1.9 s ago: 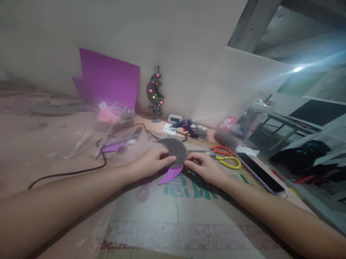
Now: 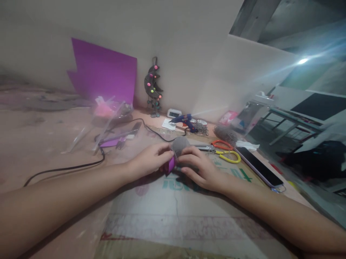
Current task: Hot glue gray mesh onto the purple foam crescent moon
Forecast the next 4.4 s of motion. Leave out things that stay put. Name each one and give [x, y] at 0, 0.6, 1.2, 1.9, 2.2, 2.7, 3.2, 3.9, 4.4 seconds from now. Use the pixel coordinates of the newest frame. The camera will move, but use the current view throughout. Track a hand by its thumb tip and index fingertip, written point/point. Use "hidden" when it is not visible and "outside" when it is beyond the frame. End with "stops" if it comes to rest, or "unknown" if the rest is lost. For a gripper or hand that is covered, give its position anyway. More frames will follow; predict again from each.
purple crescent moon wrapped in gray twine: [176, 151] [177, 139] [180, 147] [170, 136] [169, 136] [168, 138] [162, 132] [159, 128] [157, 130]
gray twine strand: hidden hidden hidden [183, 159] [180, 160] [191, 151] [170, 155] stops
left hand: [176, 154]/[175, 158] [175, 150]/[175, 150] [181, 158]/[182, 157] [172, 143]/[169, 146] [171, 142]/[167, 146] [169, 140]/[166, 145] [167, 138]/[163, 139] [163, 134]/[163, 131] [165, 135]/[166, 132]
right hand: [184, 170]/[178, 164] [187, 152]/[182, 146] [187, 156]/[187, 159] [184, 154]/[186, 156] [182, 162]/[181, 141] [194, 145]/[189, 148] [197, 160]/[191, 146] [205, 115]/[199, 120] [187, 124]/[189, 121]

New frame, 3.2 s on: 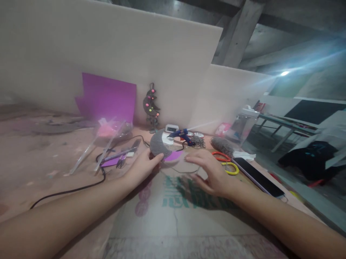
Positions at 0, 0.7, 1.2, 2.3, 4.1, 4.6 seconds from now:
blue hot glue gun: [181, 134] [181, 134] [180, 133] [203, 140] [193, 167] [192, 168]
left hand: [165, 154]/[162, 155] [161, 150]/[161, 148] [163, 151]/[163, 148] unknown
right hand: [193, 175]/[186, 161] [199, 129]/[195, 134] [184, 138]/[185, 135] [197, 142]/[197, 143] [188, 171]/[191, 173] [187, 171]/[193, 173]

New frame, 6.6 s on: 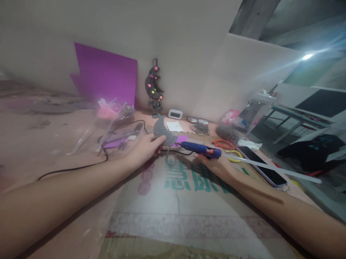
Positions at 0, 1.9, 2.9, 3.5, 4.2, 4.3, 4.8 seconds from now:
blue hot glue gun: [201, 150] [207, 142] hidden [188, 121] stops
gray twine strand: [171, 160] [171, 160] [171, 160] [171, 160] [175, 172] [175, 171] [208, 146]
right hand: [195, 154]/[198, 156] [201, 144]/[201, 145] unknown

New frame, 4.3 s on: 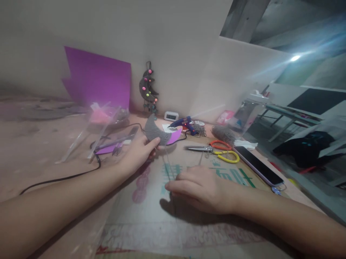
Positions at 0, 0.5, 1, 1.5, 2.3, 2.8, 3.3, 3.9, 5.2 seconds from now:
purple crescent moon wrapped in gray twine: [158, 135] [160, 136] [159, 136] [159, 136] [160, 137] [160, 137] [159, 136] [157, 137] [162, 144]
gray twine strand: [170, 176] [205, 148] [205, 138] [188, 190] [188, 190] [187, 166] [191, 151] [174, 155] [190, 140]
left hand: [161, 138]/[158, 147] [163, 140]/[159, 149] [161, 139]/[158, 150] [161, 139]/[158, 149] [162, 140]/[159, 151] [163, 140]/[159, 149] [162, 139]/[159, 150] [164, 142]/[161, 153] [167, 149]/[167, 139]
right hand: [179, 193]/[170, 189] [209, 152]/[209, 148] [220, 122]/[221, 136] [228, 169]/[200, 153] [208, 144]/[208, 146] [209, 122]/[208, 123] [227, 118]/[221, 120] [170, 173]/[167, 164] [194, 137]/[190, 139]

